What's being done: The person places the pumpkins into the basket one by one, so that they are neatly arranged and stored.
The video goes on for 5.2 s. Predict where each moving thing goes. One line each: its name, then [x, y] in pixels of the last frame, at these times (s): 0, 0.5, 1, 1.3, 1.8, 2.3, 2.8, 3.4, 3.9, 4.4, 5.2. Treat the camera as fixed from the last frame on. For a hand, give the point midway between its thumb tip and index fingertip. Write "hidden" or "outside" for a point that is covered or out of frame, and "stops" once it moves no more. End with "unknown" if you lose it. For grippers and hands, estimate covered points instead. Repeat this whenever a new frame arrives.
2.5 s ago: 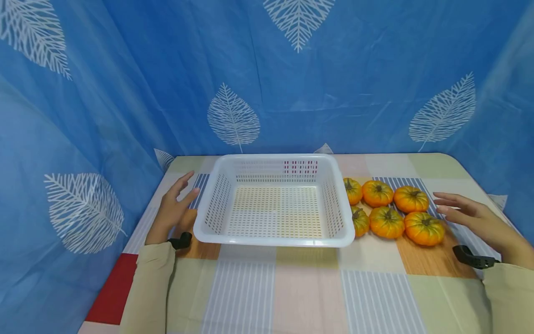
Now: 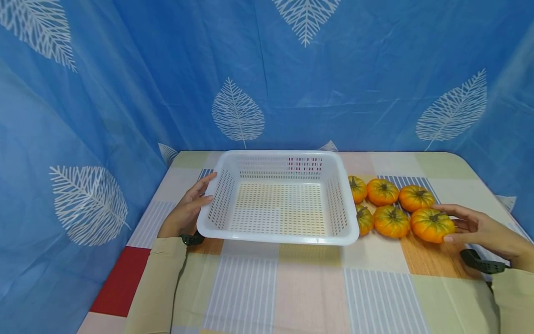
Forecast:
small orange pumpkin: [432, 225] [432, 219] [427, 212] [419, 206] [405, 202] [389, 196] [374, 192] [354, 190] [341, 188] [324, 185] [300, 179]
right hand: [439, 223] [440, 216] [435, 209] [428, 203] [413, 197] [398, 193] [382, 189] [362, 187] [347, 184] [328, 182] [305, 175]

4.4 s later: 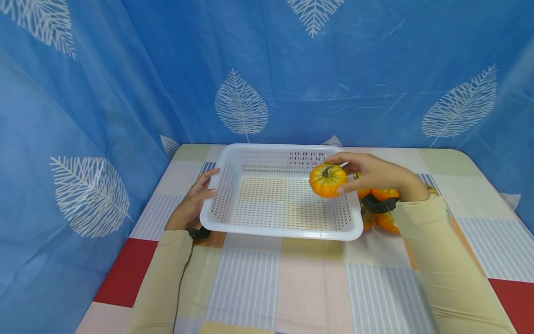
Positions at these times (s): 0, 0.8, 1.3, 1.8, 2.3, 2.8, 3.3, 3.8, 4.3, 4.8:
small orange pumpkin: [328, 180] [304, 173] [290, 170] [276, 168] [264, 168] [254, 171] [250, 179] [250, 181] [249, 179] [247, 178]
right hand: [332, 177] [308, 170] [294, 166] [281, 164] [268, 165] [258, 169] [253, 177] stops

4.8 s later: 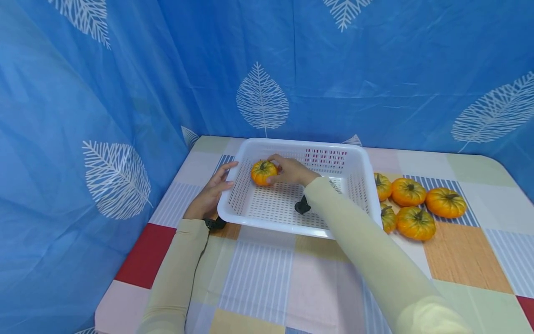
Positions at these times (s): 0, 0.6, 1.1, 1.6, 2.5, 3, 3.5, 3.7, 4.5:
right hand: [269, 171] [275, 169] [276, 166] [275, 157] [281, 154] [295, 157] [310, 161] [314, 165] [347, 180]

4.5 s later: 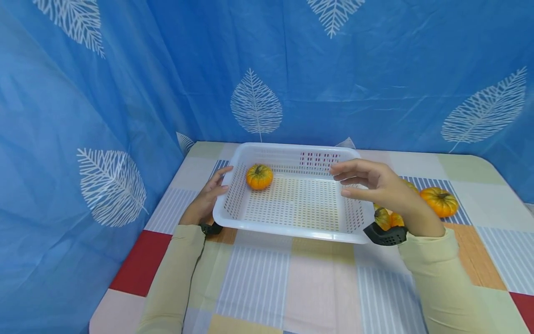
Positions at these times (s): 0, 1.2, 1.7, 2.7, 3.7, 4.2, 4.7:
small orange pumpkin: [399, 221] [399, 221] [399, 221] [399, 221] [399, 221] [411, 223] [414, 223]
right hand: [339, 182] [389, 195] [403, 201] [417, 213] [414, 223] stops

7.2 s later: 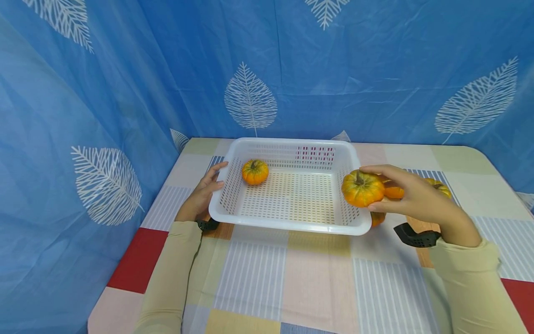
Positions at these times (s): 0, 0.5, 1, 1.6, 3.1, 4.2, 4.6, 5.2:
small orange pumpkin: [363, 188] [348, 183] [336, 176] [319, 169] [288, 160] [281, 169] [284, 171] [282, 173]
right hand: [369, 190] [354, 184] [340, 175] [324, 169] [293, 159] [287, 168] [289, 170] [288, 172]

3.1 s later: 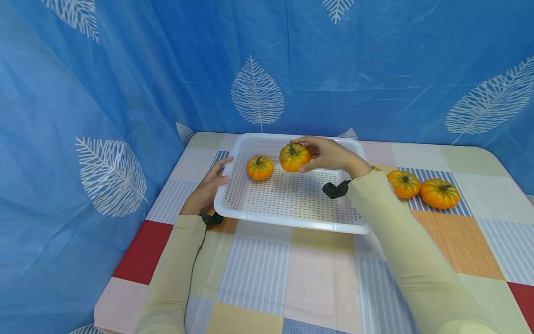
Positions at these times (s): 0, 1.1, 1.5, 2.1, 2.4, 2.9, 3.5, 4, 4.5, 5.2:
small orange pumpkin: [295, 157] [287, 165] stops
right hand: [299, 156] [293, 164] [294, 167] [293, 169] [292, 169] [295, 168] [300, 160] [301, 153] [305, 147] [311, 146]

